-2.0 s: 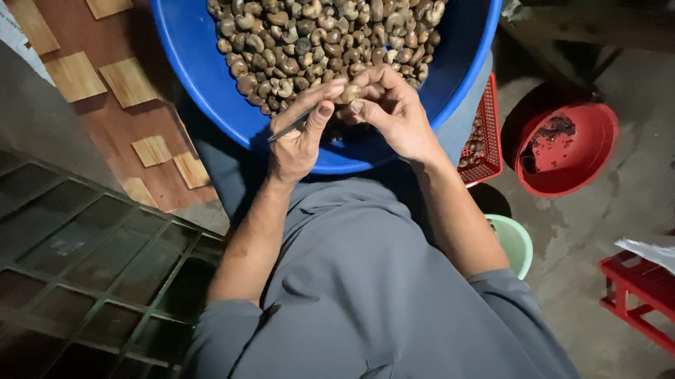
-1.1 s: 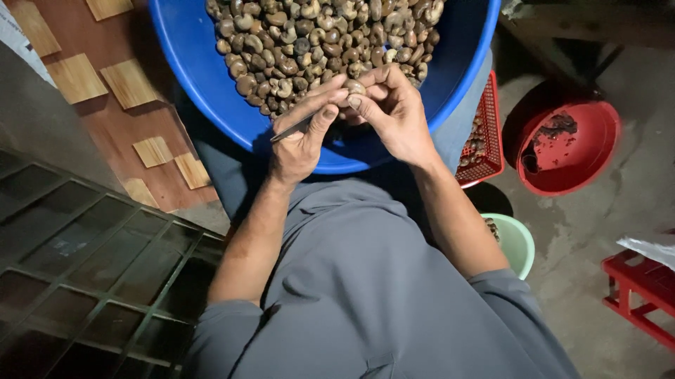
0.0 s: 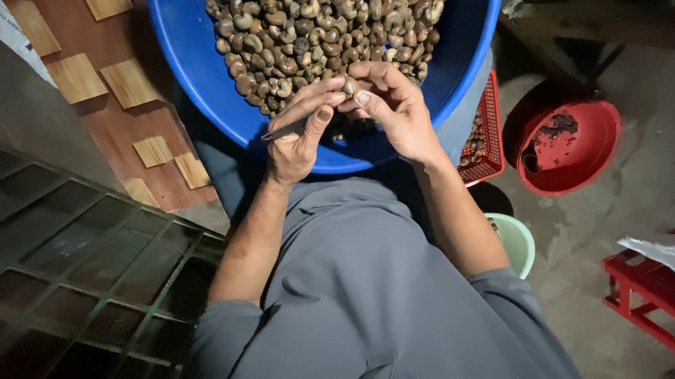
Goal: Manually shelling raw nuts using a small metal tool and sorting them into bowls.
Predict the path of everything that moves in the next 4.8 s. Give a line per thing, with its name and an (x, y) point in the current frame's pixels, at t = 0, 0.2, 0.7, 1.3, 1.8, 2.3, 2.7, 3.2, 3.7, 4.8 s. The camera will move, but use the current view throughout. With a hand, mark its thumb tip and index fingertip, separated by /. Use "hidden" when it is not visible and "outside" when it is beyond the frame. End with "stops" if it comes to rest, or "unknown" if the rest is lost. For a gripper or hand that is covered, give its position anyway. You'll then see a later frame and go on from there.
small metal knife: (289, 128) (290, 129) (291, 130) (297, 128) (297, 128) (295, 127) (291, 125) (287, 129) (286, 118) (302, 117)
brown cashew nut: (351, 87) (352, 89) (352, 90) (349, 90) (349, 91) (351, 91) (353, 86) (350, 97) (444, 124) hidden
left hand: (331, 112)/(342, 99) (333, 112)/(342, 98) (339, 112)/(348, 98) (341, 111)/(348, 99) (339, 108)/(346, 96) (337, 108)/(344, 96) (332, 104)/(339, 95) (333, 114)/(339, 97) (318, 95)/(329, 83) (328, 104)/(333, 92)
right hand: (360, 99)/(355, 71) (357, 104)/(349, 73) (352, 107)/(351, 77) (347, 106)/(351, 77) (352, 107)/(358, 82) (351, 107)/(358, 87) (356, 97)/(355, 80) (361, 98)/(346, 85) (464, 114)/(443, 105) (488, 190)/(495, 182)

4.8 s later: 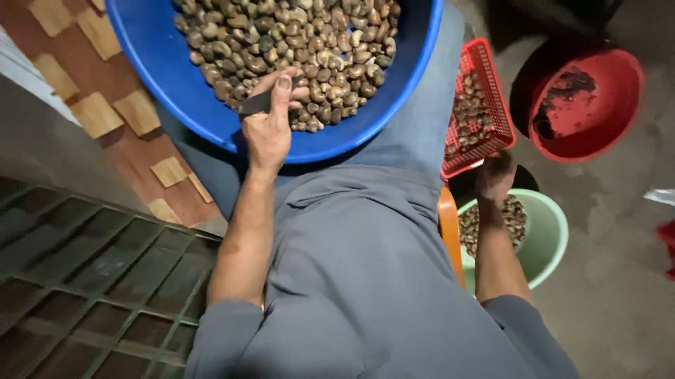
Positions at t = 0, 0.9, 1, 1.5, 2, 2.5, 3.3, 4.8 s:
small metal knife: (264, 100) (252, 80) (254, 86) (244, 71) (256, 83) (252, 86) (253, 81) (249, 87)
left hand: (284, 83)/(293, 72) (274, 59)/(288, 60) (277, 66)/(290, 62) (274, 58)/(281, 47) (295, 69)/(302, 63) (288, 66)/(296, 64) (289, 62)/(296, 59) (294, 75)/(298, 62)
right hand: (491, 157)/(498, 148) (363, 60)/(363, 24) (358, 38)/(360, 13) (322, 52)/(315, 40) (317, 75)/(314, 43) (307, 79)/(301, 51) (310, 77)/(306, 48) (315, 75)/(318, 47)

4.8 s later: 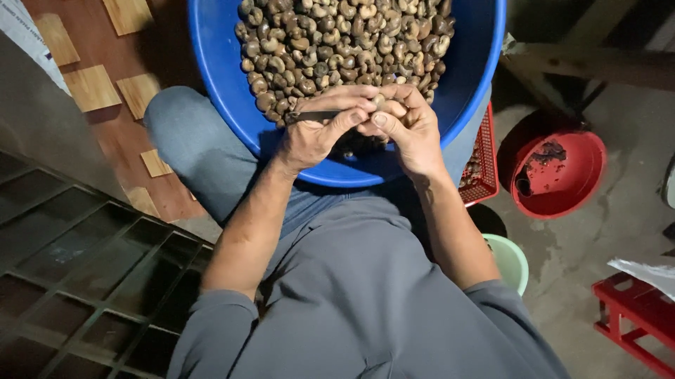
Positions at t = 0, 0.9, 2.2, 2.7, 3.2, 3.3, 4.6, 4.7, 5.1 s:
left hand: (366, 114)/(371, 103) (366, 107)/(373, 103) (361, 101)/(369, 96) (362, 102)/(370, 99) (368, 109)/(375, 106) (369, 108)/(375, 103) (369, 105)/(376, 101) (369, 106)/(374, 101) (362, 101)/(370, 95)

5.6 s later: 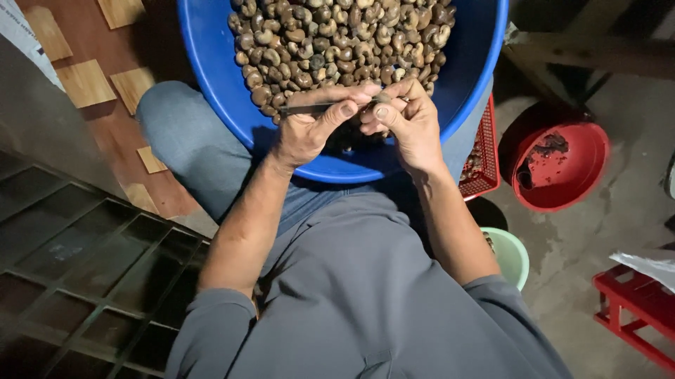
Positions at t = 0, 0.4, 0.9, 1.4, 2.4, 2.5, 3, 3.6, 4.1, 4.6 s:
small metal knife: (314, 108) (316, 109) (329, 106) (305, 93) (299, 85) (299, 86) (306, 91) (324, 112) (319, 110) (318, 108)
brown cashew nut: hidden hidden hidden hidden hidden hidden (386, 93) (372, 94) stops
left hand: (358, 103)/(368, 94) (363, 107)/(370, 97) (354, 107)/(370, 99) (326, 82)/(347, 78) (326, 82)/(330, 61) (327, 82)/(332, 67) (337, 81)/(346, 71) (358, 98)/(364, 88) (359, 100)/(366, 94) (353, 96)/(362, 91)
right hand: (380, 106)/(387, 95) (380, 108)/(386, 96) (384, 120)/(398, 101) (486, 176)/(497, 178) (412, 110)/(407, 90) (404, 103)/(397, 77) (390, 91)/(390, 76) (375, 101)/(378, 82) (370, 107)/(378, 86) (367, 110)/(375, 85)

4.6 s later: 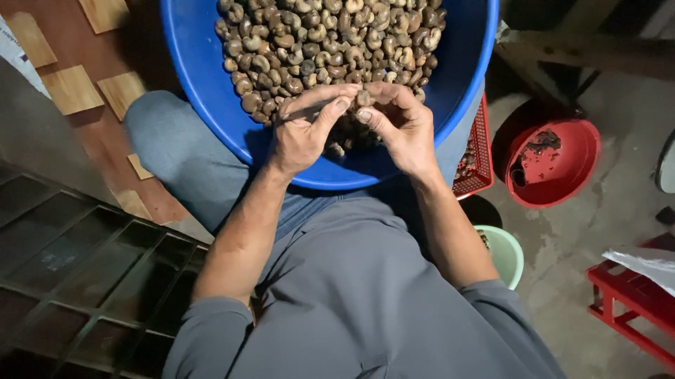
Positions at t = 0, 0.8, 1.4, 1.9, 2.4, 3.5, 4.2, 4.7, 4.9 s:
brown cashew nut: (363, 99) (370, 99) (369, 102) (378, 100) (377, 95) (372, 97) (368, 101) (371, 106) (370, 107)
left hand: (345, 99)/(354, 93) (357, 106)/(362, 101) (353, 105)/(360, 98) (353, 105)/(360, 98) (361, 114)/(368, 102) (354, 105)/(360, 98) (347, 99)/(358, 93) (357, 108)/(365, 100) (356, 107)/(364, 100)
right hand: (360, 112)/(367, 86) (366, 108)/(369, 86) (369, 111)/(371, 86) (376, 111)/(390, 93) (393, 99)/(383, 93) (376, 105)/(373, 87) (378, 108)/(372, 91) (383, 112)/(373, 94) (382, 113)/(374, 95)

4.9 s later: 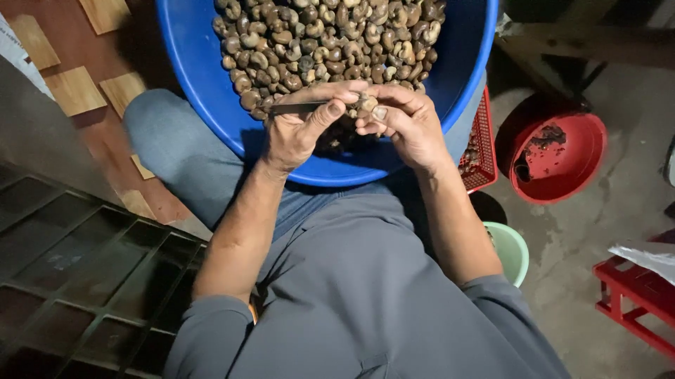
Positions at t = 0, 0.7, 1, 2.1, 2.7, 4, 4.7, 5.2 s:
small metal knife: (301, 107) (309, 111) (309, 110) (309, 113) (310, 115) (317, 116) (308, 113) (317, 117)
brown cashew nut: (366, 104) (362, 93) (362, 91) (368, 95) stops
right hand: (379, 110)/(370, 92) (366, 106)/(365, 86) (366, 105)/(368, 87) (371, 101)/(370, 83) (368, 99)/(365, 82) (366, 104)/(366, 78) (361, 105)/(364, 93) (357, 107)/(378, 99)

